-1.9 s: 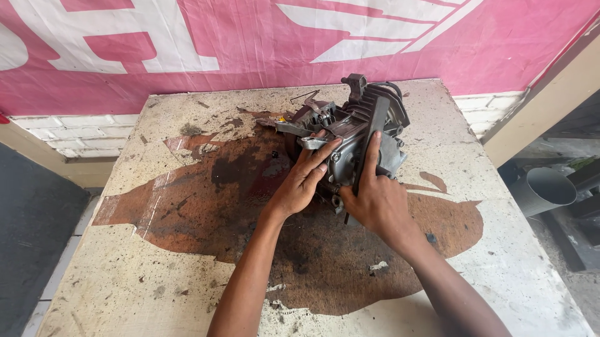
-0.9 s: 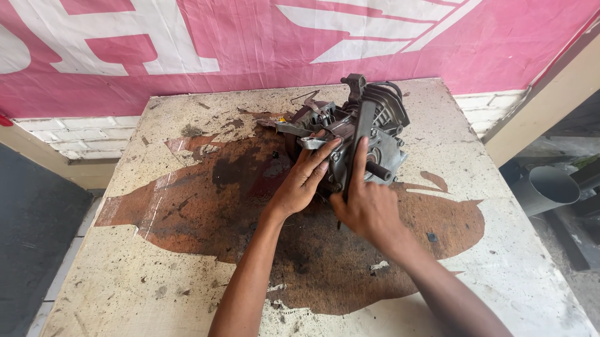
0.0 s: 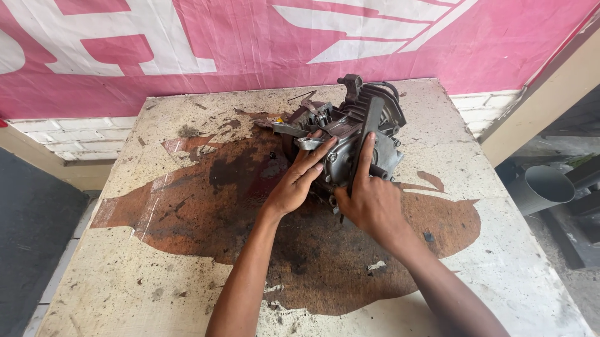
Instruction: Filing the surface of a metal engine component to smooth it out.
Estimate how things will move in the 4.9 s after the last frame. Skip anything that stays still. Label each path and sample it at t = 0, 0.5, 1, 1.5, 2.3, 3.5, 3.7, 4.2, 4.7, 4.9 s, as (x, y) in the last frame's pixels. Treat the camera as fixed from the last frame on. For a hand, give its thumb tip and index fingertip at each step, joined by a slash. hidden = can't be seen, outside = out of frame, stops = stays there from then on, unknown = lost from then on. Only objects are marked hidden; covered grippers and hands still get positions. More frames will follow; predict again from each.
flat metal file: (361, 158) (348, 168) (353, 163) (361, 159) (361, 161) (356, 165) (362, 159) (352, 168) (361, 161) (353, 170)
left hand: (324, 164)/(335, 138) (323, 163)/(336, 138) (323, 164)/(337, 139) (324, 164)/(338, 138) (324, 167)/(338, 139) (329, 192)/(337, 140) (333, 198)/(337, 140) stops
right hand: (346, 188)/(368, 135) (338, 197)/(358, 143) (345, 191)/(365, 137) (345, 187)/(369, 136) (344, 188)/(371, 138) (345, 191)/(366, 136) (349, 190)/(370, 135) (344, 195)/(364, 136) (353, 192)/(367, 133) (347, 201)/(359, 138)

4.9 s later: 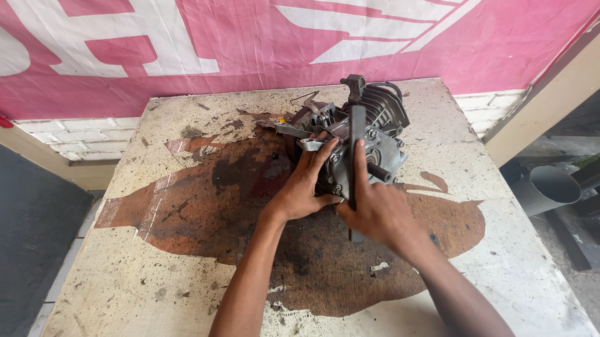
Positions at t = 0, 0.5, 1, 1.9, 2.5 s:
flat metal file: (356, 171) (361, 166) (364, 163) (358, 168) (365, 161)
left hand: (339, 200)/(337, 142) (331, 196)/(339, 140) (328, 194)/(336, 142) (320, 185)/(338, 142) (324, 181)/(340, 141)

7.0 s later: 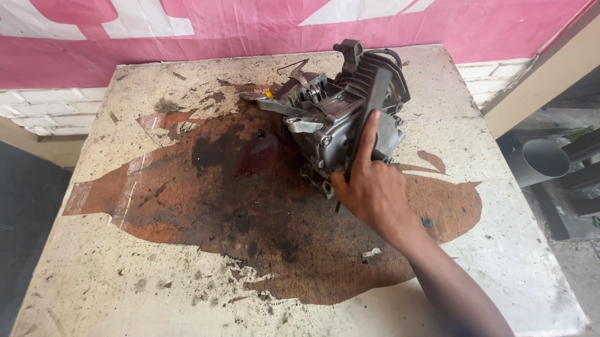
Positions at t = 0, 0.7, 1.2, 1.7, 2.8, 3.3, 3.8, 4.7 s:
flat metal file: (362, 137) (364, 128) (342, 153) (361, 138) (361, 139) (348, 146) (361, 138) (352, 148)
right hand: (340, 171)/(375, 114) (340, 161)/(373, 99) (332, 181)/(359, 119) (342, 173)/(369, 111) (341, 173)/(372, 111) (334, 177)/(363, 115) (344, 169)/(374, 110) (338, 178)/(364, 120)

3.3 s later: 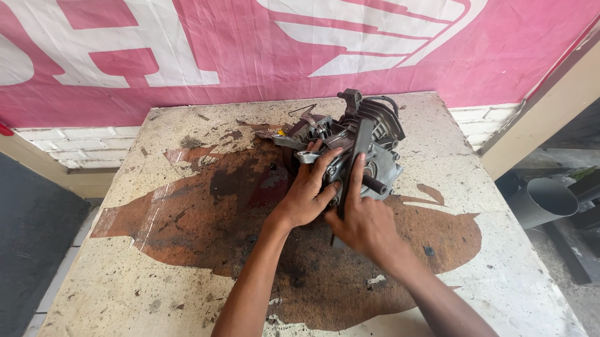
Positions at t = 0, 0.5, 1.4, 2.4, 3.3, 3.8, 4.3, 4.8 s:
flat metal file: (351, 180) (362, 173) (354, 182) (348, 185) (366, 186) (351, 187) (357, 176) (363, 173)
right hand: (339, 209)/(363, 153) (348, 201)/(372, 149) (342, 209)/(365, 157) (335, 213)/(358, 161) (354, 210)/(376, 157) (347, 214)/(364, 161) (351, 208)/(368, 151) (351, 207)/(373, 151)

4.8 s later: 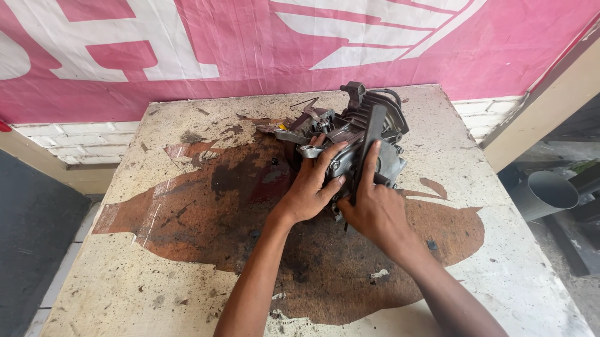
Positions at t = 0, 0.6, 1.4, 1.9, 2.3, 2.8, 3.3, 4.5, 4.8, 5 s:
flat metal file: (364, 166) (360, 166) (363, 164) (356, 169) (355, 170) (361, 167) (356, 171) (361, 167) (351, 173) (357, 171)
right hand: (352, 200)/(375, 144) (348, 195)/(371, 142) (350, 193)/(374, 142) (349, 195)/(369, 141) (348, 199)/(366, 146) (351, 196)/(373, 143) (345, 201)/(369, 145) (350, 202)/(368, 143) (342, 205)/(362, 146) (343, 200)/(367, 148)

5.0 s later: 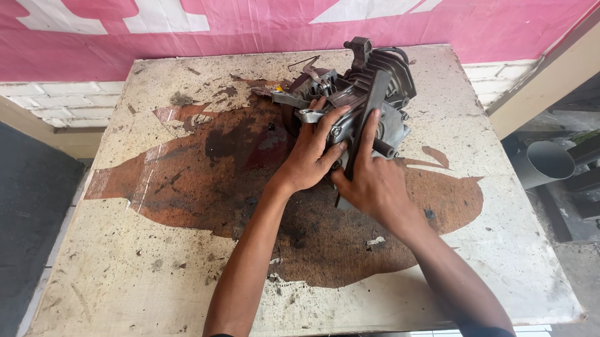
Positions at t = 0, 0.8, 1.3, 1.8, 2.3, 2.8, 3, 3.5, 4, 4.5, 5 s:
flat metal file: (362, 137) (355, 140) (364, 134) (358, 142) (371, 135) (361, 142) (370, 135) (356, 144) (366, 138) (365, 140) (352, 150)
left hand: (345, 142)/(348, 106) (345, 143)/(348, 107) (345, 141)/(348, 106) (345, 143)/(348, 106) (347, 145)/(347, 104) (346, 144)/(344, 104) (347, 144)/(345, 102) (349, 159)/(346, 107) (348, 157)/(347, 107) stops

